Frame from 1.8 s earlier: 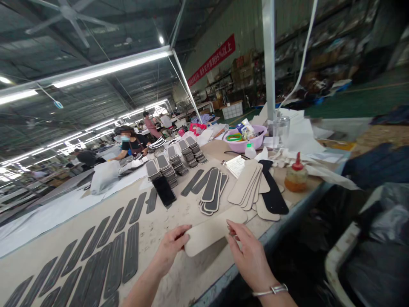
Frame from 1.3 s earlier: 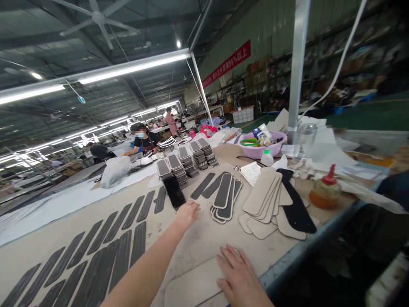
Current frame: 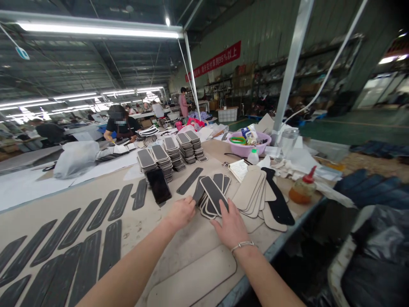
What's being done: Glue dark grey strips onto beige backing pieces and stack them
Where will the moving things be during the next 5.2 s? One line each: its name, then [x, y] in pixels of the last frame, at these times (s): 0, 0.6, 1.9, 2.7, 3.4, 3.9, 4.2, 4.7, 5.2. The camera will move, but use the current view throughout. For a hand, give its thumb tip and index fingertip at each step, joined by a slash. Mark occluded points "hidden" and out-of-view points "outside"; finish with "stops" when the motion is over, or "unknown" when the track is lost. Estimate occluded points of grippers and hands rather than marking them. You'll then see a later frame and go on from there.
dark grey strip: [199, 191] [190, 198] outside [190, 285] [192, 285] [189, 286] [189, 288] [186, 288] [180, 297]
glued grey-on-beige panel: [214, 194] [225, 189] [223, 193] stops
left hand: [195, 208]/[193, 209] [182, 217]/[185, 218] outside [152, 292]/outside [153, 300]/outside [152, 302]/[146, 306] outside/[147, 306] outside outside
right hand: [215, 221]/[221, 201] [227, 204]/[226, 197] [228, 272]/[221, 261] [228, 255]/[231, 258] [225, 256]/[231, 257] [225, 257]/[230, 258] [224, 257]/[231, 257] [227, 256]/[232, 255] outside/[157, 288]

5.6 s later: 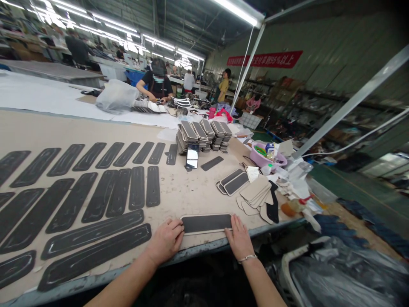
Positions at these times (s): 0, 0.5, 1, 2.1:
beige backing piece: [206, 224] [213, 220] [225, 212] [224, 192]
dark grey strip: [206, 223] [212, 220] [225, 214] [223, 193]
left hand: [182, 233]/[186, 231] [182, 223]/[184, 215] [198, 224]/[194, 219] [200, 198]/[195, 206]
right hand: [227, 229]/[232, 217] [228, 231]/[231, 216] [240, 219]/[235, 212] [243, 184]/[244, 193]

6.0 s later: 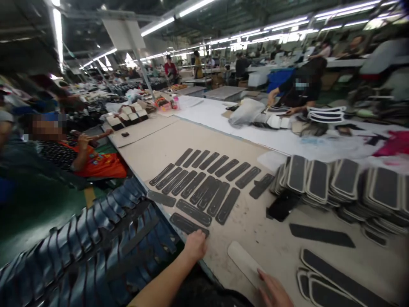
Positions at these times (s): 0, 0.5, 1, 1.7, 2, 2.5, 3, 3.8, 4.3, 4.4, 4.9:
dark grey strip: [188, 225] [236, 248] [251, 260] [257, 271] stops
left hand: [204, 242]/[203, 241] [222, 247]/[218, 248] [230, 244]/[226, 243] [232, 248]/[229, 252] [234, 248]/[229, 252] [231, 249]/[228, 252] [230, 250]/[227, 252] [234, 243]/[237, 242] [235, 242]/[235, 244] [235, 241]/[235, 243] [233, 241]/[235, 240]

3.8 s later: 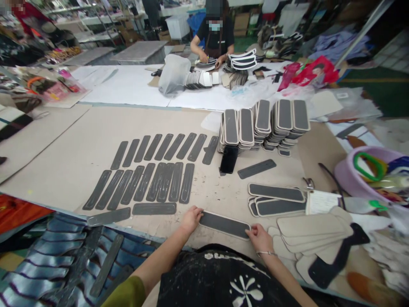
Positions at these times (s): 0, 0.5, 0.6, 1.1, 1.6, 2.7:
right hand: [248, 230]/[252, 230] [249, 230]/[251, 229] [249, 230]/[251, 229] [252, 230]/[251, 226] [211, 238]/[213, 216] [247, 234]/[247, 219]

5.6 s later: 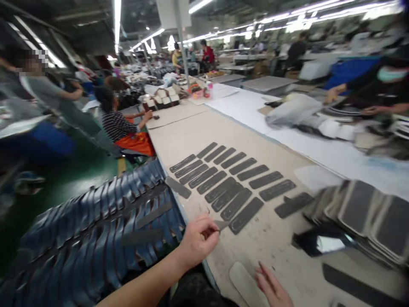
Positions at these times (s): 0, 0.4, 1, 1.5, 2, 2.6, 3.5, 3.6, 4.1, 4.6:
beige backing piece: [248, 287] [248, 287] [248, 287] [248, 287] [248, 287] [248, 287] [248, 287] [248, 287] [248, 287] [252, 299]
dark grey strip: [217, 226] [248, 261] [265, 305] [262, 303] [263, 306] [261, 303] [260, 304] [261, 305] [259, 303] [259, 302]
left hand: [216, 234]/[218, 234] [236, 256]/[232, 251] [243, 269]/[235, 268] [238, 270]/[231, 272] [234, 270]/[229, 275] [235, 271]/[229, 274] [234, 272]/[228, 270] [233, 273]/[229, 268] [230, 277]/[233, 276] [226, 273]/[232, 275]
right hand: [260, 273]/[255, 260] [272, 271]/[259, 261] outside outside outside outside outside outside outside outside

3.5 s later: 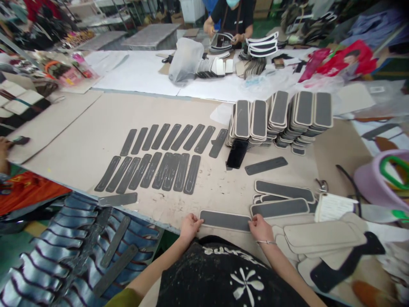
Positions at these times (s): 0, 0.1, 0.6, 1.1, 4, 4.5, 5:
beige backing piece: [225, 222] [225, 222] [225, 222] [224, 221] [277, 199] stops
dark grey strip: [225, 221] [226, 221] [225, 221] [224, 220] [277, 199] stops
beige backing piece: [318, 234] [318, 234] [318, 234] [318, 234] [325, 236] [274, 229] [228, 223]
left hand: [202, 220]/[198, 222] [201, 221]/[198, 221] [200, 225]/[204, 222] [198, 225]/[203, 222] [205, 222]/[202, 220] [189, 206]/[187, 202] unknown
right hand: [251, 222]/[253, 222] [251, 222]/[253, 222] [251, 222]/[252, 222] [251, 222]/[251, 220] [324, 247]/[310, 228] unknown

